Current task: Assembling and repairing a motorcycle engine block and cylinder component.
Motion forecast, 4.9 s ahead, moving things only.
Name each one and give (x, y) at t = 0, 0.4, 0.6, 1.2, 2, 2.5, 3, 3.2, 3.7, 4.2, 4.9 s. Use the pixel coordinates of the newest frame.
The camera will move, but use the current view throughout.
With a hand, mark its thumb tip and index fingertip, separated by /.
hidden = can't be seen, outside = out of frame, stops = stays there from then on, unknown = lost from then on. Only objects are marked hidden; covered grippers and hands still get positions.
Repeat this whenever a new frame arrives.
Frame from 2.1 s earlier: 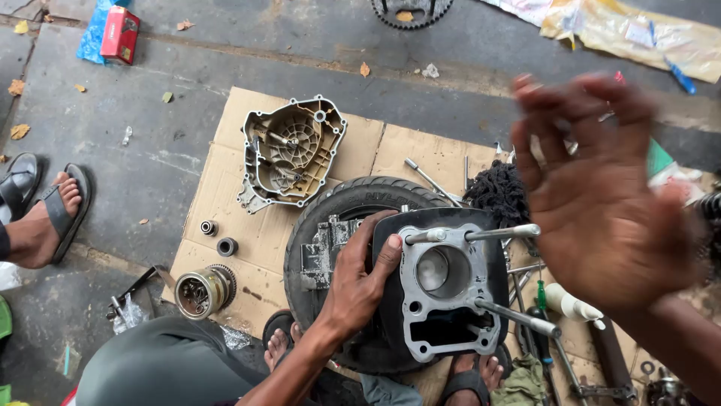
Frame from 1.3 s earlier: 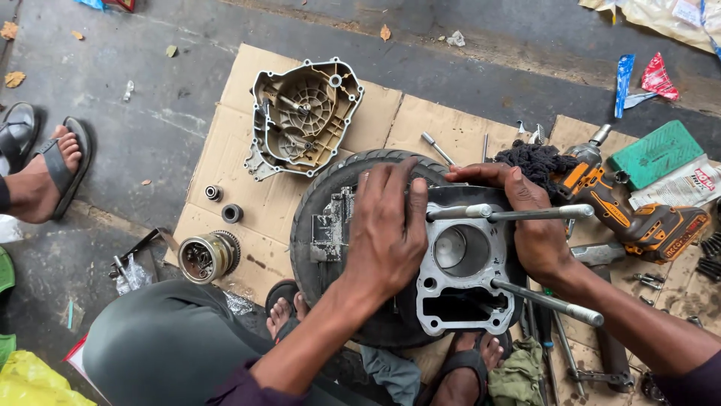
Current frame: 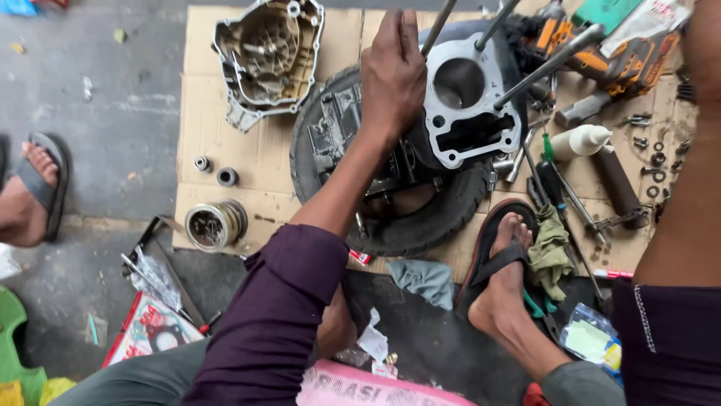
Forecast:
engine cylinder block: (467, 99) (459, 113) (454, 101) (446, 78) stops
olive green rag: (550, 250) (550, 250) (550, 250) (649, 212) (583, 249) (534, 235) (577, 310) stops
blue-grey rag: (422, 280) (422, 280) (422, 280) (422, 280) (422, 280) (422, 280) (400, 246) (402, 254) (419, 265) stops
large metal pliers: hidden hidden hidden hidden hidden (547, 194) (547, 194) (547, 194) (541, 194) (673, 245) (413, 197)
left hand: (413, 18)/(411, 41) (407, 22)/(408, 34) (398, 17)/(396, 24) (500, 245)/(516, 205) (535, 300)/(569, 277) (508, 289)/(523, 273) (420, 269)/(435, 253) (424, 288)/(442, 268) (428, 87)/outside (474, 114)/(449, 3) (470, 106)/(423, 2)
right hand: outside (699, 59)/(645, 36) (579, 225)/(561, 188) (699, 188)/(682, 187) (618, 260)/(573, 240) (562, 232)/(571, 234) (549, 217)/(554, 217) (548, 207)/(561, 200) (527, 208)/(551, 194) (661, 209)/(644, 216) (396, 201)/(396, 194)

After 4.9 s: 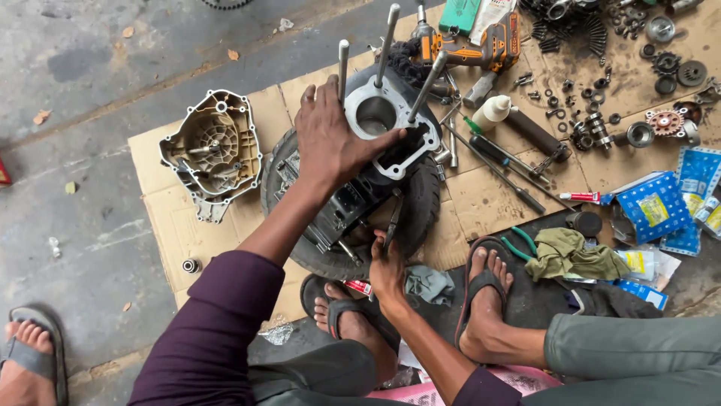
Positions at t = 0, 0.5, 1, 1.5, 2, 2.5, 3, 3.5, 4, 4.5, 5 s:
large metal pliers: (392, 226) (386, 214) (387, 218) (380, 242) (382, 241) (385, 221) (389, 234) (379, 226) (369, 230) (378, 226) (379, 224)
left hand: (401, 137)/(331, 80) (393, 137)/(326, 78) (393, 135)/(327, 72) (386, 136)/(325, 75) (389, 143)/(335, 84) (389, 145)/(329, 84) (389, 141)/(332, 81) stops
right hand: (380, 237)/(377, 232) (374, 235)/(378, 234) (383, 223)/(375, 230) (382, 232)/(385, 238) (380, 234)/(378, 241) (372, 228)/(368, 233) (385, 221)/(388, 233) (371, 226)/(369, 224) (375, 216)/(375, 223) (366, 237)/(365, 228) (371, 232)/(368, 224)

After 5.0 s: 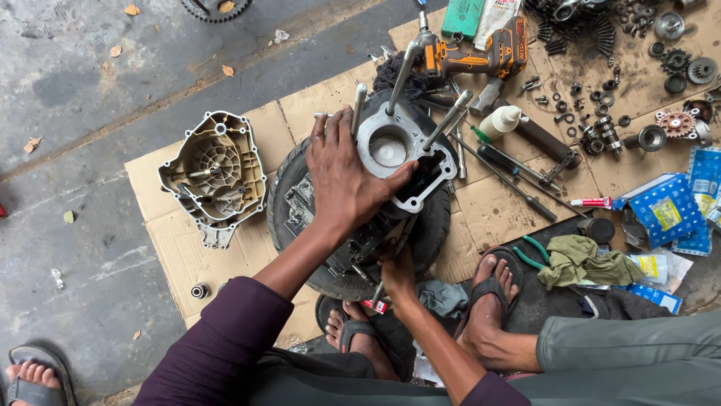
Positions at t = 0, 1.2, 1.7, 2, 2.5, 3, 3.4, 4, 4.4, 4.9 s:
large metal pliers: (398, 248) (397, 247) (396, 255) (399, 254) (408, 255) (389, 253) (392, 254) (564, 121) (496, 84) (442, 111)
right hand: (387, 251)/(383, 243) (378, 272)/(384, 264) (379, 278)/(383, 268) (387, 281)/(386, 268) (406, 267)/(401, 261) (367, 273)/(372, 261) (370, 272)/(376, 260) (542, 157)/(515, 162) (497, 120)/(519, 120) (471, 120)/(478, 119)

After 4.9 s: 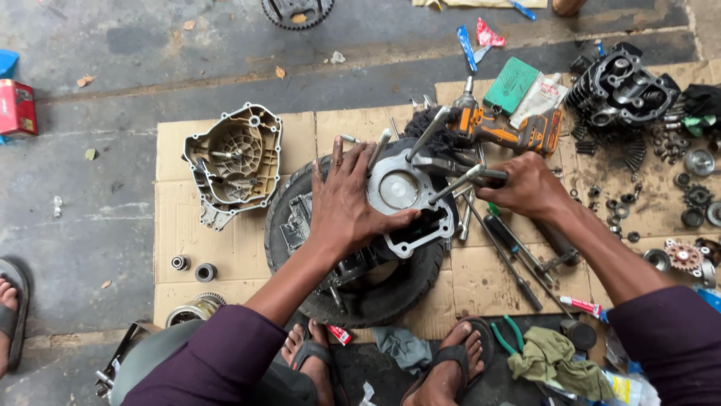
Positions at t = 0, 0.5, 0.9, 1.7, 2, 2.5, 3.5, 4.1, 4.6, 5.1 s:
large metal pliers: (462, 171) (489, 155) (503, 149) (482, 168) (645, 181) (405, 224) (493, 285) (386, 298) (387, 272) (389, 259)
left hand: (416, 220)/(368, 143) (415, 222)/(367, 145) (415, 218)/(366, 143) (413, 216)/(372, 142) (368, 165)/(389, 145) (403, 129)/(415, 135) (398, 126)/(410, 129) (381, 156)/(376, 113) (406, 207)/(376, 106) (403, 206)/(373, 111)
right hand: (485, 189)/(492, 191) (487, 177)/(508, 187) (496, 173)/(511, 176) (506, 197)/(519, 192) (663, 232)/(614, 229) (421, 277)/(415, 253) (473, 331)/(503, 276) (382, 310)/(370, 301) (372, 292)/(379, 274) (377, 268)/(383, 265)

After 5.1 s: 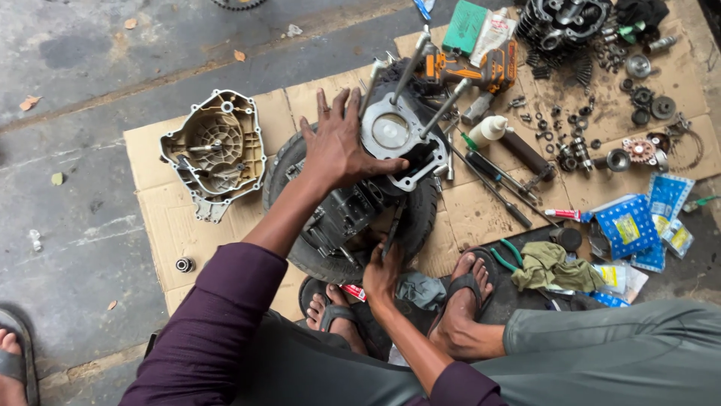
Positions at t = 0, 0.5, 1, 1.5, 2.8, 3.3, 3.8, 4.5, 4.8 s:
blue-grey rag: (421, 290) (421, 290) (421, 290) (421, 290) (421, 290) (421, 290) (420, 284) (453, 250) (473, 252)
large metal pliers: (392, 231) (386, 228) (388, 226) (382, 227) (382, 230) (468, 221) (474, 207) stops
left hand: (403, 173)/(352, 92) (405, 163)/(350, 89) (404, 159)/(348, 93) (400, 161)/(344, 94) (403, 161)/(349, 97) (406, 166)/(342, 96) (437, 308)/(457, 294) (527, 278)/(505, 234) (495, 283)/(485, 270)
right hand: (381, 243)/(385, 240) (375, 233)/(381, 231) (372, 233)/(379, 223) (368, 240)/(372, 228) (363, 247)/(365, 240) (452, 227)/(456, 234) (529, 165)/(534, 152) (490, 251)/(466, 247) (486, 235)/(477, 233)

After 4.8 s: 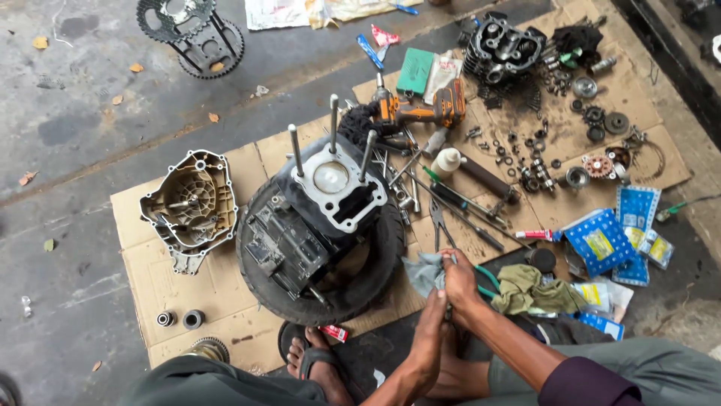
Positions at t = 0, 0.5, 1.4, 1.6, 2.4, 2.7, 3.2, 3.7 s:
blue-grey rag: (426, 272) (420, 314) (377, 336) stops
black cotton waste wad: (360, 122) (363, 139) (412, 263) (425, 289) (450, 324) (491, 332) hidden hidden
left hand: (439, 298)/(438, 288) (409, 306)/(402, 304) (406, 271)/(407, 248) (424, 292)/(426, 268) (455, 319)/(450, 311) (473, 338)/(480, 317) (414, 276)/(420, 276) (395, 260)/(399, 258)
right hand: (444, 256)/(437, 254) (388, 149)/(386, 135) (447, 289)/(431, 252) (469, 292)/(485, 283) (503, 279)/(489, 273) (526, 267)/(529, 279) unknown

